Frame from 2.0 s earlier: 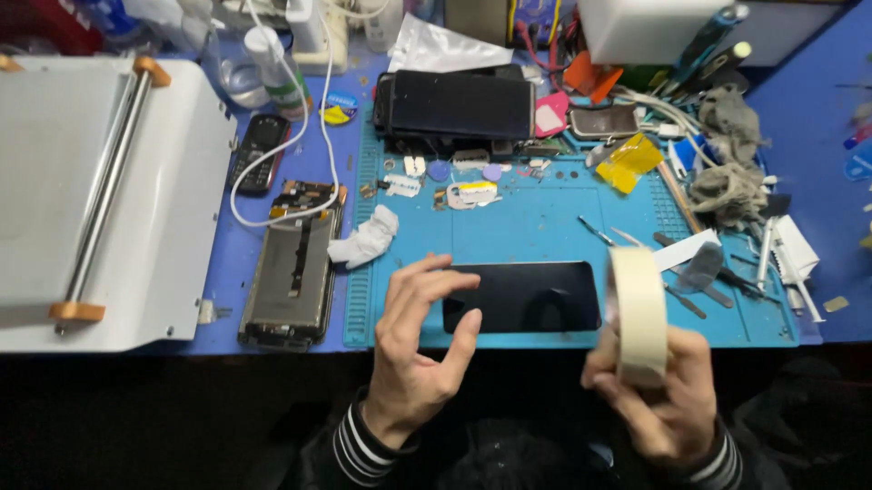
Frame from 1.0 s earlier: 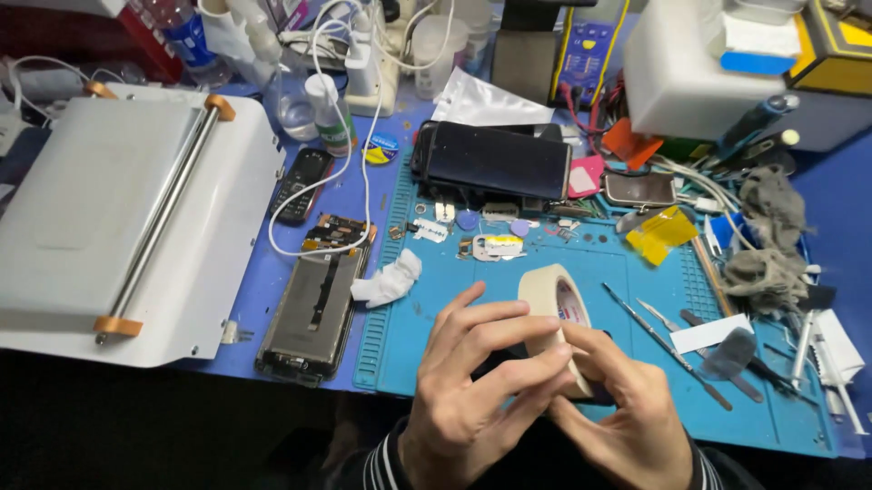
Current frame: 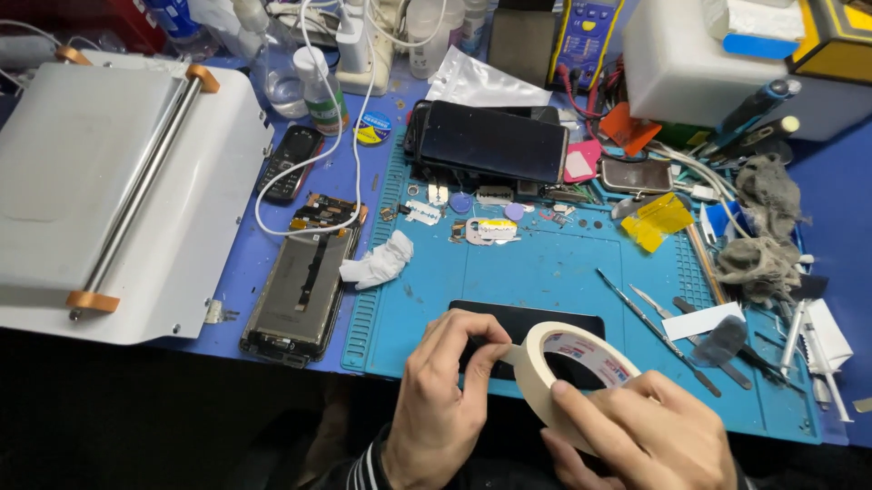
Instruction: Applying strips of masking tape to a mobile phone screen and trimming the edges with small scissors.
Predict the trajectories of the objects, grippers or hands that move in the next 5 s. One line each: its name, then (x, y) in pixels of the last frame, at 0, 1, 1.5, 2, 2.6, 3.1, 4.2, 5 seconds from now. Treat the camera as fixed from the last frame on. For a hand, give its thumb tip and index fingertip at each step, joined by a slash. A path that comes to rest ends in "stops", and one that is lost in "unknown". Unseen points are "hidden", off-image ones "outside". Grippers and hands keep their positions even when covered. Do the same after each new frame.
roll of masking tape: (580, 382) (704, 350) (727, 363) (686, 338) (677, 339) (681, 342) (677, 342) (671, 334)
strip of masking tape: (512, 355) (535, 344) (544, 349) (527, 332) (521, 333) (522, 336) (522, 335) (519, 327)
left hand: (501, 353)/(503, 347) (444, 321)/(427, 304) (438, 309)/(428, 292) (444, 306)/(430, 284) (445, 309)/(431, 288) (444, 310)/(432, 290) (445, 311)/(433, 291) (447, 307)/(442, 280)
right hand: (561, 418)/(564, 382) (693, 392)/(634, 356) (698, 419)/(647, 372) (676, 374)/(617, 343) (666, 369)/(599, 357) (666, 373)/(601, 357) (667, 357)/(601, 352) (658, 353)/(593, 343)

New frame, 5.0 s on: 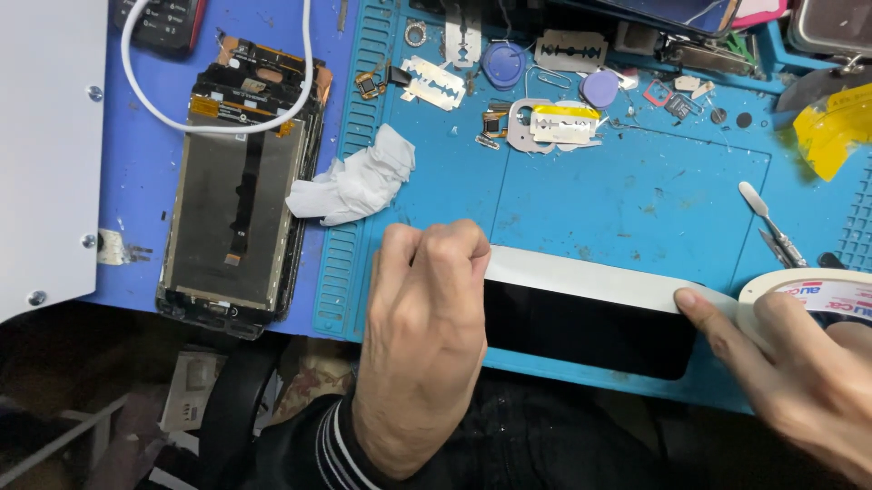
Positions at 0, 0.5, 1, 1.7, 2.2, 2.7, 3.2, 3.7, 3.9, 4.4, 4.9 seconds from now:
roll of masking tape: (811, 310) (842, 312) outside outside outside outside outside outside outside outside outside
strip of masking tape: (586, 280) (603, 290) (623, 291) (636, 280) (648, 291) (644, 293) (737, 339) (609, 293) (616, 283) (614, 289) (598, 308)
left hand: (484, 265)/(484, 241) (494, 262)/(500, 214) (552, 399)/(531, 277) (767, 488)/(741, 304) (774, 479)/(769, 311) (768, 454)/(772, 317) (731, 349)/(779, 301) (784, 323)/(797, 314) (784, 313)/(814, 309) (801, 314)/(800, 302) outside
right hand: (771, 325)/(676, 290) (788, 334)/(688, 279) (742, 320)/(706, 272) (741, 314)/(746, 266) (773, 294)/(807, 315) (783, 308)/(817, 333) (809, 330)/(840, 353) (792, 317)/(826, 337) (827, 315)/(838, 327) (781, 346)/(802, 331) outside

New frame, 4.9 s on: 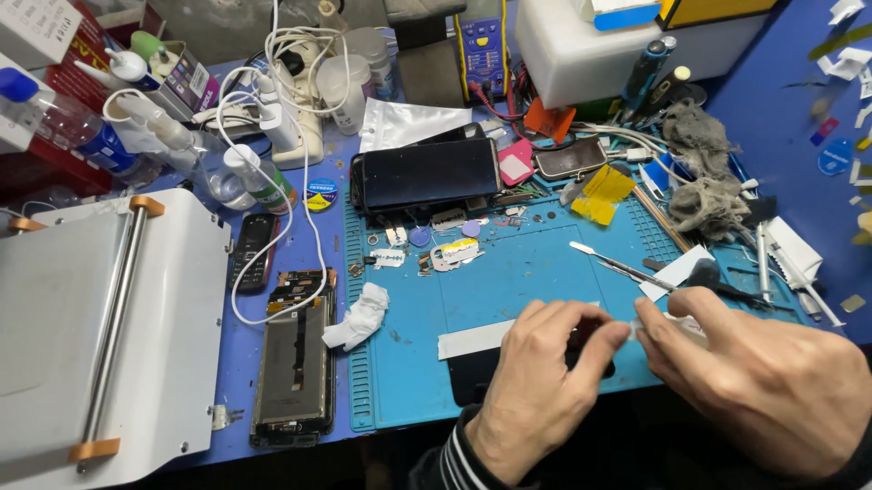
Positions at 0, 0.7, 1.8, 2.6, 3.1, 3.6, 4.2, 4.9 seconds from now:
roll of masking tape: (702, 333) hidden (733, 358) (713, 342) (701, 345) stops
strip of masking tape: hidden hidden (555, 406) (531, 399) (525, 399) stops
left hand: (613, 330)/(605, 316) (606, 339)/(600, 335) (415, 403)/(409, 418) stops
right hand: (663, 338)/(652, 299) (642, 345)/(625, 304) (728, 416)/(711, 408) (709, 388)/(674, 382) (696, 393)/(627, 384) (696, 395)/(628, 387) (694, 389)/(627, 384) (694, 380)/(627, 382)

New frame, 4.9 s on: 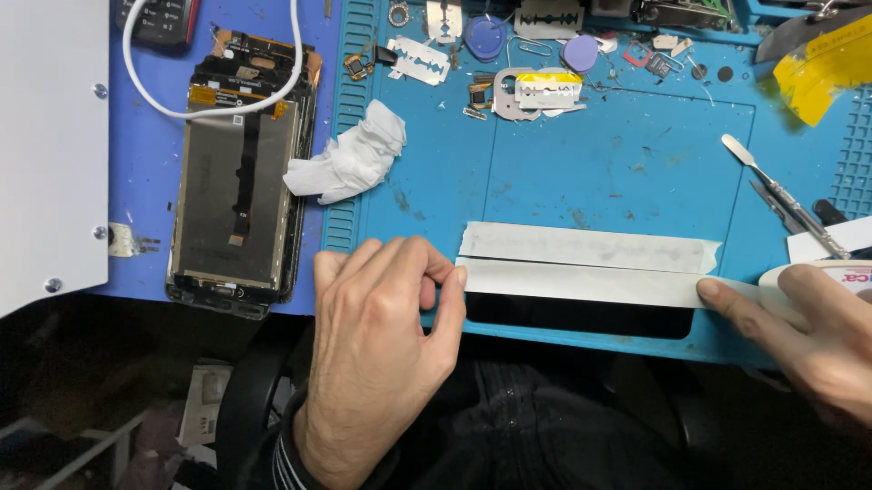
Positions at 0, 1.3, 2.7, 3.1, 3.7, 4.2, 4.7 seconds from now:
roll of masking tape: (826, 293) outside outside outside outside outside outside
strip of masking tape: (586, 282) (587, 242) (587, 221) (594, 223) (564, 228) (568, 224) (569, 222)
left hand: (458, 277)/(445, 292) (473, 246)/(460, 254) (756, 389)/(773, 257) (745, 376)/(791, 258) (773, 291)/(793, 274) (779, 264)/(779, 256) (789, 261)/(782, 252)
right hand: (780, 319)/(695, 289) (788, 290)/(732, 229) (773, 268)/(775, 239) (775, 253)/(815, 256) (783, 264)/(820, 258) (789, 260)/(820, 264) (798, 267)/(826, 269)

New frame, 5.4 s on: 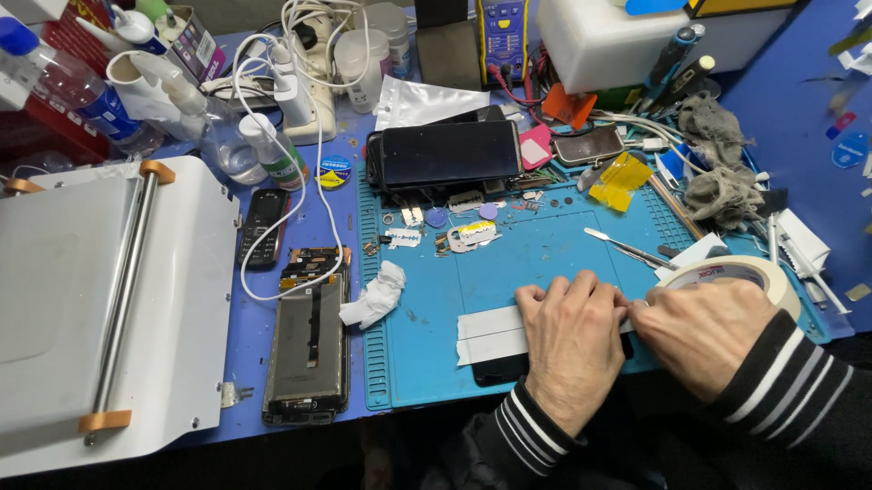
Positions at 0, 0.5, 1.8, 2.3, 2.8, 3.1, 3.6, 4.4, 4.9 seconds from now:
roll of masking tape: (729, 295) (717, 286) (654, 422) (748, 375) (714, 367) (700, 358) (697, 362) (691, 361) (689, 362)
strip of masking tape: (510, 344) (511, 346) (529, 370) stops
strip of masking tape: hidden hidden (569, 428) (574, 420) (553, 411) (542, 412) stops
left hand: (619, 308)/(615, 309) (615, 309)/(614, 307) (553, 426)/(546, 430) (440, 420)/(429, 429) (444, 416)/(431, 426) (439, 424)/(427, 434) stops
right hand: (650, 322)/(662, 319) (663, 327)/(637, 301) (627, 461)/(582, 415) (735, 405)/(741, 432) (707, 417)/(650, 398) (705, 394)/(640, 401) (695, 402)/(628, 395) (685, 409)/(622, 388) (682, 401)/(619, 385)

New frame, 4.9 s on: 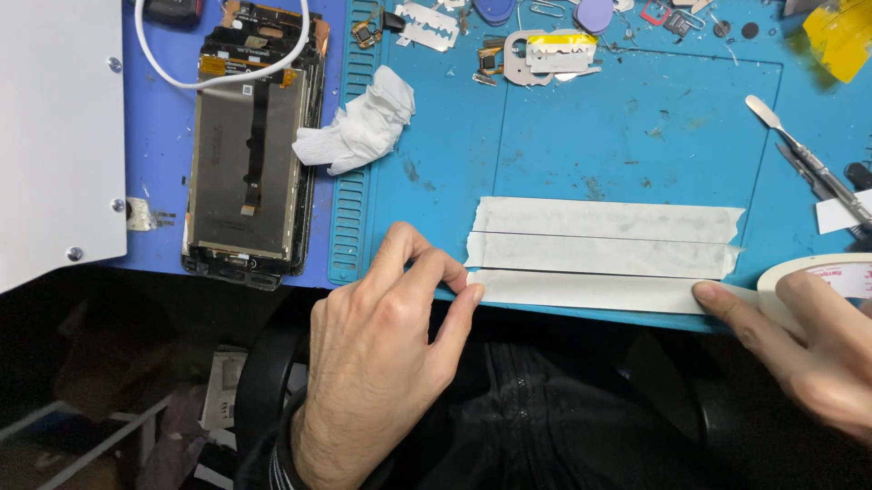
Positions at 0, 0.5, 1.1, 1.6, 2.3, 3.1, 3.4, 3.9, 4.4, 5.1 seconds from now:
roll of masking tape: (824, 293) (821, 292) (818, 291) (819, 293) (835, 276) outside outside outside outside outside
strip of masking tape: (595, 291) (594, 291) (592, 288) (593, 286) (592, 270) (625, 283) (624, 264) (607, 265) (602, 259) (572, 266)
left hand: (471, 293)/(448, 300) (470, 293)/(447, 301) (467, 289)/(447, 300) (466, 287)/(446, 296) (461, 257)/(421, 242) (652, 386)/(685, 288) (698, 378)/(768, 292) (720, 327)/(777, 293) (718, 341)/(783, 295) (780, 304)/(796, 307)
right hand: (769, 325)/(698, 279) (768, 322)/(699, 275) (765, 311)/(699, 270) (768, 309)/(697, 267) (760, 306)/(694, 259) (779, 318)/(780, 286) (777, 307)/(784, 271) (773, 281)/(805, 278) (793, 280)/(822, 287) (799, 315)/(833, 306)

